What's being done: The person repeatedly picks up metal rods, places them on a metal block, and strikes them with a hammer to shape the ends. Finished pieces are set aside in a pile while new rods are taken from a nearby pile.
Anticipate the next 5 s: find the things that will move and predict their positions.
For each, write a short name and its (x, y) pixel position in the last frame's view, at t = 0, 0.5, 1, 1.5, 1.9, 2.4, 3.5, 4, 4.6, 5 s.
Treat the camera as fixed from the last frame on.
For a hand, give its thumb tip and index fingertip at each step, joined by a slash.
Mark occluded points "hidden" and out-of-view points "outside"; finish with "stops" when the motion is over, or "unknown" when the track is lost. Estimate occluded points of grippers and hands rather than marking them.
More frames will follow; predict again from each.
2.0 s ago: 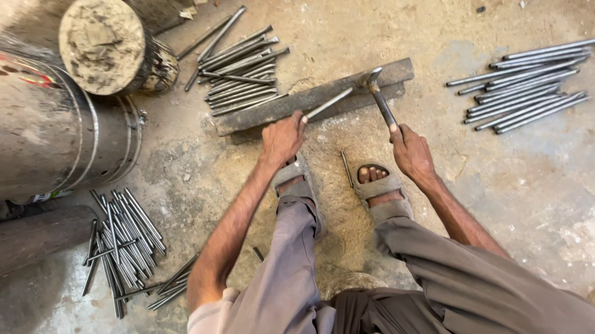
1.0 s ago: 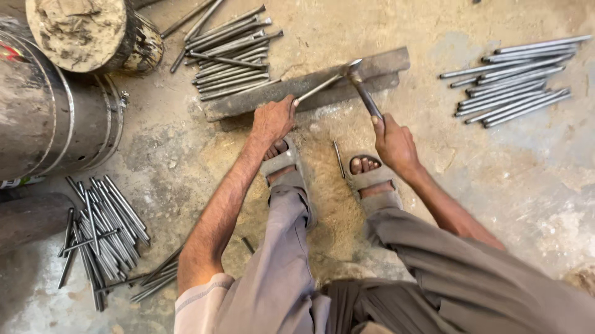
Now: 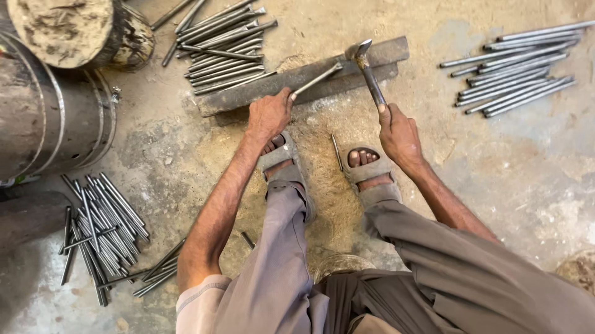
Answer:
hammer: (374, 85) (376, 95) (457, 73) (414, 82) (410, 70) (374, 87) (379, 65) (384, 79) (368, 102) (370, 101)
steel rod: (311, 83) (314, 86) (318, 84) (319, 85) (316, 86) (298, 123) (317, 85) (316, 87) (288, 143) (251, 111)
left hand: (293, 97)/(287, 92) (297, 101)/(285, 99) (297, 103)/(284, 104) (295, 101)/(286, 102) (291, 99)/(282, 104) (299, 120)/(290, 120) (299, 98)/(289, 100) (299, 101)/(286, 104) (284, 132)/(280, 134) (257, 99)/(248, 103)
right hand: (382, 108)/(384, 117) (383, 117)/(385, 126) (427, 104)/(417, 93) (406, 111)/(408, 108) (400, 100)/(397, 107) (382, 109)/(387, 118) (391, 95)/(387, 111) (389, 108)/(392, 117) (375, 121)/(380, 128) (376, 120)/(382, 128)

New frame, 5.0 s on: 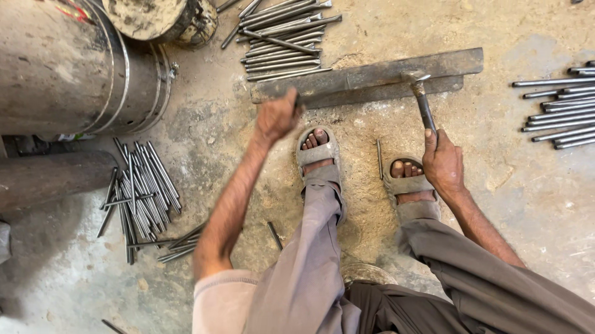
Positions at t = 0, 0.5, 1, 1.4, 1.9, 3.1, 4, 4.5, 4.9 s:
hammer: (425, 111) (432, 110) (444, 117) (448, 116) (433, 108) (425, 104) (422, 95) (424, 94) (446, 93)
steel rod: hidden hidden hidden hidden (178, 172) (387, 64) (360, 84) stops
left hand: (307, 93)/(297, 95) (266, 72)/(240, 55) (186, 172)/(171, 176) (177, 196)/(161, 200) (172, 172)/(164, 173) (354, 80)/(353, 66) (341, 96)/(331, 97) stops
right hand: (428, 131)/(431, 141) (435, 130)/(438, 142) (447, 133)/(449, 141) (450, 131)/(451, 145) (437, 128)/(438, 136) (433, 121)/(431, 132) (429, 118)/(432, 129) (438, 108)/(441, 116) (448, 111)/(443, 115)

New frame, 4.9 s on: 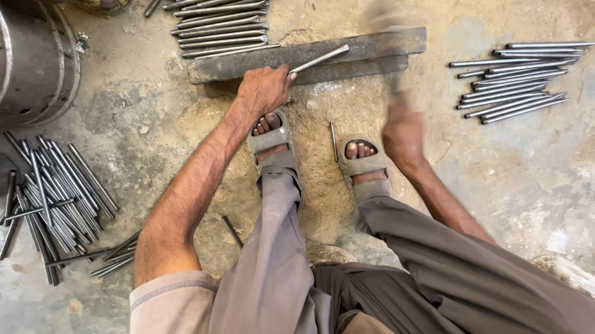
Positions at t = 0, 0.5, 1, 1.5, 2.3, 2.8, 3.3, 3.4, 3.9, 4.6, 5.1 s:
hammer: (395, 70) (385, 83) (377, 92) (377, 80) (376, 84) (369, 89) (366, 93) (366, 91) (375, 90) (378, 88) (380, 86)
steel rod: (314, 62) (315, 65) (316, 65) (314, 66) (313, 65) (298, 110) (295, 112) (290, 92) hidden hidden hidden
left hand: (293, 75)/(281, 77) (294, 79)/(286, 69) (294, 81)/(278, 82) (294, 81)/(280, 82) (291, 82)/(275, 85) (294, 106)/(287, 107) (284, 102)/(278, 103) (276, 87)/(267, 90) (210, 52)/(177, 28) (112, 195)/(82, 197) (88, 209)/(57, 212)
right hand: (398, 89)/(393, 93) (391, 107)/(389, 121) (389, 108)/(390, 107) (389, 89)/(390, 96) (387, 105)/(386, 112) (374, 110)/(376, 120) (370, 110)/(372, 120) (371, 110)/(371, 122) (380, 112)/(381, 119) (393, 116)/(393, 122) (385, 111)/(386, 123)

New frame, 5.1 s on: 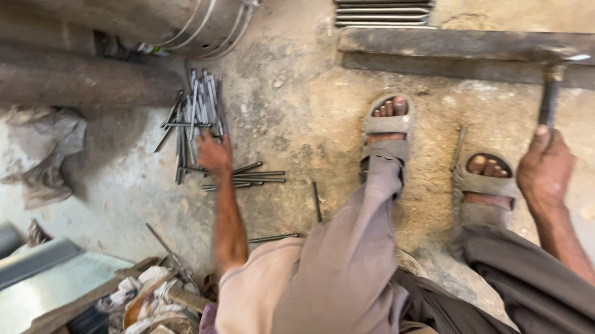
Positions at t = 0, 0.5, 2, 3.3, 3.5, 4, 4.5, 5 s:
hammer: (549, 100) (541, 100) (567, 85) (594, 79) (555, 97) (593, 90) (586, 85) (545, 84)
steel rod: hidden (301, 103) (473, 55) stops
left hand: (219, 140)/(200, 135) (276, 76)/(276, 64) (439, 69)/(432, 64) (439, 72)/(437, 56) (438, 71)/(433, 54) (436, 66)/(421, 65) (436, 67)/(423, 65) (432, 66)/(418, 67)
right hand: (543, 132)/(536, 147) (535, 123)/(531, 137) (567, 110)/(555, 123) (585, 120)/(567, 134) (554, 125)/(540, 142) (584, 120)/(578, 117) (579, 106)/(560, 122) (564, 101)/(553, 117)

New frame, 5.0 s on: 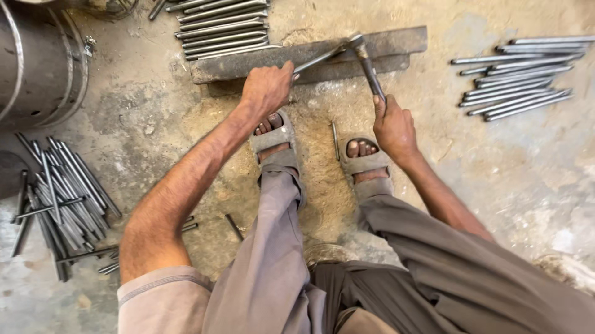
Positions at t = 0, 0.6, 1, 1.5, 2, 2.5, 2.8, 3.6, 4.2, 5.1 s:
hammer: (371, 76) (379, 63) (367, 80) (384, 91) (380, 93) (367, 89) (392, 61) (364, 70) (368, 79) (377, 86)
steel rod: (315, 61) (314, 64) (313, 65) (303, 125) (302, 109) (306, 71) (308, 69) (309, 68) (223, 42) hidden
left hand: (290, 77)/(280, 80) (288, 79)/(279, 78) (293, 87)/(282, 87) (292, 126)/(289, 122) (291, 111)/(286, 111) (285, 90)/(276, 90) (285, 86)/(276, 87) (286, 78)/(273, 82) (210, 59)/(182, 44) (123, 211)/(95, 219)
right hand: (386, 87)/(386, 100) (387, 94)/(387, 105) (379, 103)/(384, 113) (390, 112)/(393, 124) (386, 114)/(388, 125) (377, 110)/(378, 121) (401, 94)/(393, 107) (370, 92)/(376, 103) (374, 99)/(378, 109) (382, 101)/(385, 96)

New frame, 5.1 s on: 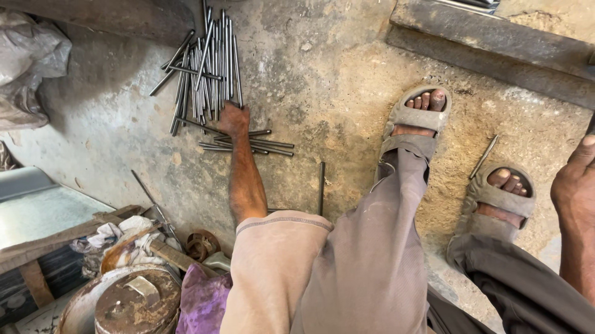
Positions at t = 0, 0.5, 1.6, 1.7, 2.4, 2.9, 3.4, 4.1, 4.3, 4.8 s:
hammer: (591, 122) (594, 112) outside outside outside outside outside (593, 104) outside outside
steel rod: hidden (270, 74) (522, 74) (518, 70) (519, 60) (522, 59) (515, 59) (508, 52) (514, 53) (508, 53)
left hand: (241, 107)/(218, 102) (273, 60)/(264, 53) (487, 80)/(481, 67) (482, 77)/(476, 65) (483, 63)/(467, 61) (481, 65)/(465, 62) (480, 65)/(470, 56) (467, 58)/(457, 50) (466, 55)/(458, 49) (464, 57)/(453, 51)
right hand: (587, 142)/(588, 138) (581, 136)/(569, 149) outside/(574, 191) outside/(579, 193) outside outside outside (585, 137)/(563, 155) outside outside

